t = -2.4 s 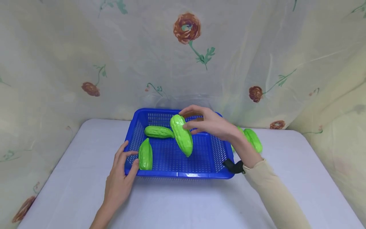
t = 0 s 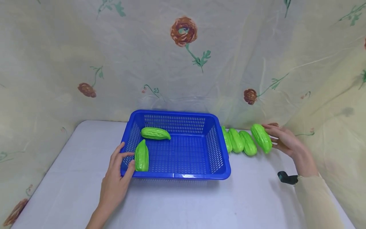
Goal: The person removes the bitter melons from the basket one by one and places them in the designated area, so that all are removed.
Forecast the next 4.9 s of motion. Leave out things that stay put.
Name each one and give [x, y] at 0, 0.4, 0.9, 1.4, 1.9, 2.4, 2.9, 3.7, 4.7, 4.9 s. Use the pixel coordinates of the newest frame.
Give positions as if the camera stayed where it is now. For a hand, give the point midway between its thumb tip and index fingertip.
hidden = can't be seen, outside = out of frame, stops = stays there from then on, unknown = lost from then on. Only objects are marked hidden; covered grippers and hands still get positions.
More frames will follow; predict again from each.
right hand: [260, 126] [260, 128] [259, 130] [259, 130] [260, 122] [240, 107] [211, 109] [174, 118] [165, 129] [165, 131]

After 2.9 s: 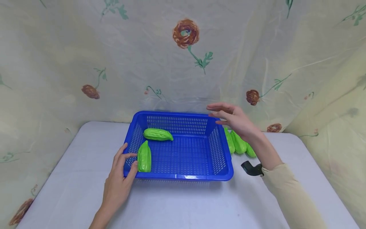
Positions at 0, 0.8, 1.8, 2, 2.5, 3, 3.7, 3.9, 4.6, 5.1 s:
green bitter melon: [158, 134] [158, 134] [159, 135] [159, 137] [159, 136] [160, 134] [179, 122] [189, 120] [223, 120] [244, 123]
right hand: [213, 110] [177, 119] [167, 130] [167, 132] [168, 134] [168, 132] [189, 121] [199, 119] [233, 121] [253, 125]

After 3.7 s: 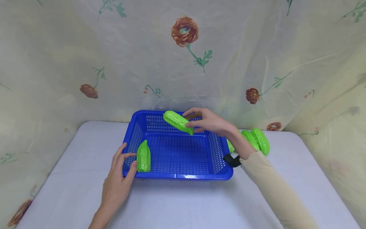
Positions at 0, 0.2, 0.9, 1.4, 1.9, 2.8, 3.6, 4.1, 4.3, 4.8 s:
green bitter melon: [178, 122] [189, 120] [223, 119] [244, 122] [263, 124] [274, 138] [272, 141] stops
right hand: [189, 121] [199, 118] [232, 120] [253, 123] [271, 127] [279, 138] [276, 140] [282, 128] [274, 121] [238, 113]

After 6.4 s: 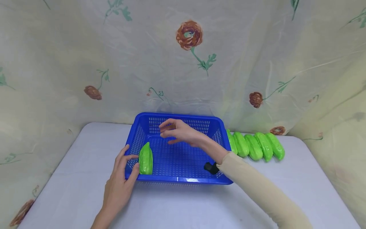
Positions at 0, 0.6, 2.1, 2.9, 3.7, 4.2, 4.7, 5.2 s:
green bitter melon: [146, 160] [146, 160] [152, 148] [215, 128] [276, 131] [286, 136] [288, 143] [287, 146]
right hand: [166, 131] [153, 143] [156, 136] [217, 118] [275, 123] [284, 129] [286, 135] [284, 137]

